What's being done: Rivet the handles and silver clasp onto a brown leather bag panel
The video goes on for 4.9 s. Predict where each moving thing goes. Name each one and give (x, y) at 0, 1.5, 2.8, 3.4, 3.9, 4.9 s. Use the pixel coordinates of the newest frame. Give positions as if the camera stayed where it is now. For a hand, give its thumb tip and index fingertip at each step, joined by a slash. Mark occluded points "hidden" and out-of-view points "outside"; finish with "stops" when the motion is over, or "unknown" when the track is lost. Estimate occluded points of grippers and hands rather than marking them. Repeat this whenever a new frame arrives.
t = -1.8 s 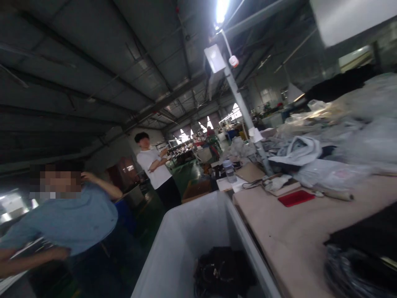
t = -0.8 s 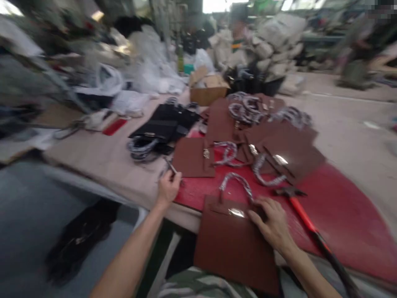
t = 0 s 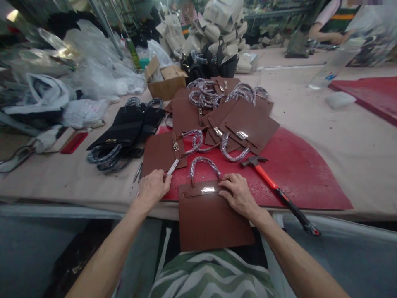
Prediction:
brown leather bag panel with handle: (214, 217) (212, 219) (209, 207) (211, 204) (206, 209) (207, 216)
left hand: (168, 175)/(162, 178) (193, 185)/(190, 179) (205, 204)/(200, 187) (211, 205)/(202, 185) (139, 170)/(138, 171) (135, 171)/(133, 173)
right hand: (220, 191)/(219, 186) (222, 183)/(221, 171) (214, 206)/(216, 185) (212, 199)/(213, 184) stops

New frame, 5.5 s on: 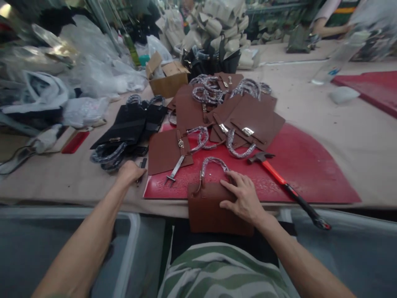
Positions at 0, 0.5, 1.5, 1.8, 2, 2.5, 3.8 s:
brown leather bag panel with handle: (217, 209) (217, 210) (220, 207) (221, 208) (221, 208) hidden (225, 219)
claw hammer with red and black handle: (282, 182) (282, 182) (282, 182) (282, 182) (282, 182) (282, 182) (293, 209)
flat dark steel punch: (143, 165) (139, 167) (205, 188) (204, 190) (205, 190) (209, 191) (216, 188)
left hand: (145, 171)/(139, 174) (140, 168)/(139, 170) (210, 191)/(209, 183) (209, 192)/(209, 187) (210, 193)/(209, 188) (214, 194)/(214, 189) (217, 193)/(219, 190)

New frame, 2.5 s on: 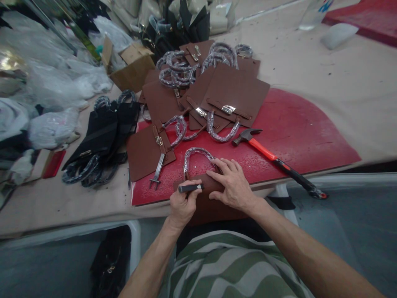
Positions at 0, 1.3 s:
claw hammer with red and black handle: (275, 160) (280, 185)
flat dark steel punch: (190, 188) (200, 180)

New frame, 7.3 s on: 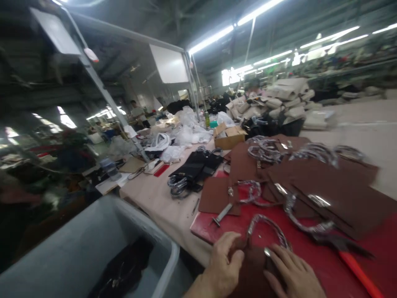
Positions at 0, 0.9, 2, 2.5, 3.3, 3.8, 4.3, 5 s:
brown leather bag panel with handle: (254, 273) outside (267, 288) outside outside outside outside (263, 297)
claw hammer with red and black handle: (366, 277) (366, 277) (366, 277) (366, 277) outside outside (359, 292) outside
flat dark steel punch: (269, 260) (264, 253) (262, 253) (268, 255) (267, 253) (270, 255) (267, 254) (198, 196)
left hand: (236, 250)/(239, 233) (263, 263)/(265, 259) (262, 262)/(263, 258) (267, 262)/(269, 262) (266, 263)/(270, 262) (267, 264)/(271, 263) (266, 262)/(269, 261) (201, 200)/(201, 200)
right hand: (269, 263)/(264, 247) (267, 280)/(269, 252) (267, 280)/(270, 252) (275, 279)/(275, 252) (378, 294)/outside unknown

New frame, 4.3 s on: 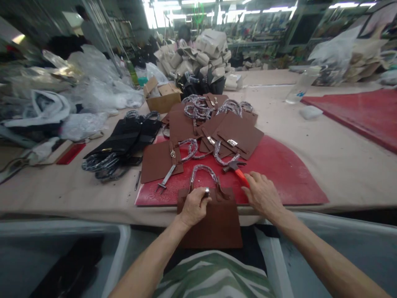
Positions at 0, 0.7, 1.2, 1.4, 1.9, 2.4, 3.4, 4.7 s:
metal caliper: (167, 176) (167, 176) (167, 176) (167, 176) (167, 174) (150, 169) (123, 186) (123, 186)
flat dark steel punch: (207, 191) (136, 170) (139, 176) (131, 184) stops
thin round metal punch: (137, 180) (137, 180) (137, 180) (137, 180) (137, 180) (137, 178) (136, 172) (201, 190)
left hand: (207, 196)/(209, 194) (145, 171)/(145, 171) (137, 180)/(137, 180) (176, 182)/(177, 183) (164, 180)/(160, 180) (150, 176)/(148, 179) (141, 173)/(137, 177) (203, 191)/(204, 192)
right hand: (241, 188)/(242, 182) (210, 203)/(210, 188) (209, 198)/(210, 186) (208, 203)/(209, 187) (210, 202)/(209, 186) (209, 199)/(210, 186) (209, 205)/(209, 187) (207, 208)/(209, 188)

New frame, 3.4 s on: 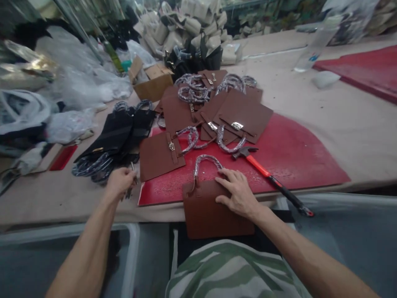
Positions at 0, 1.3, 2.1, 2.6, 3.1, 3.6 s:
claw hammer with red and black handle: (268, 175) (268, 175) (273, 179) (289, 194) (368, 182) (269, 180)
thin round metal punch: (133, 171) (209, 184) (212, 186) stops
left hand: (139, 172)/(135, 176) (209, 184)/(210, 185) (212, 188)/(214, 189) stops
right hand: (216, 197)/(215, 179) (215, 201)/(215, 180) (259, 175)/(260, 168) (272, 172)/(275, 183) (297, 190)/(293, 200) (259, 175)/(260, 175)

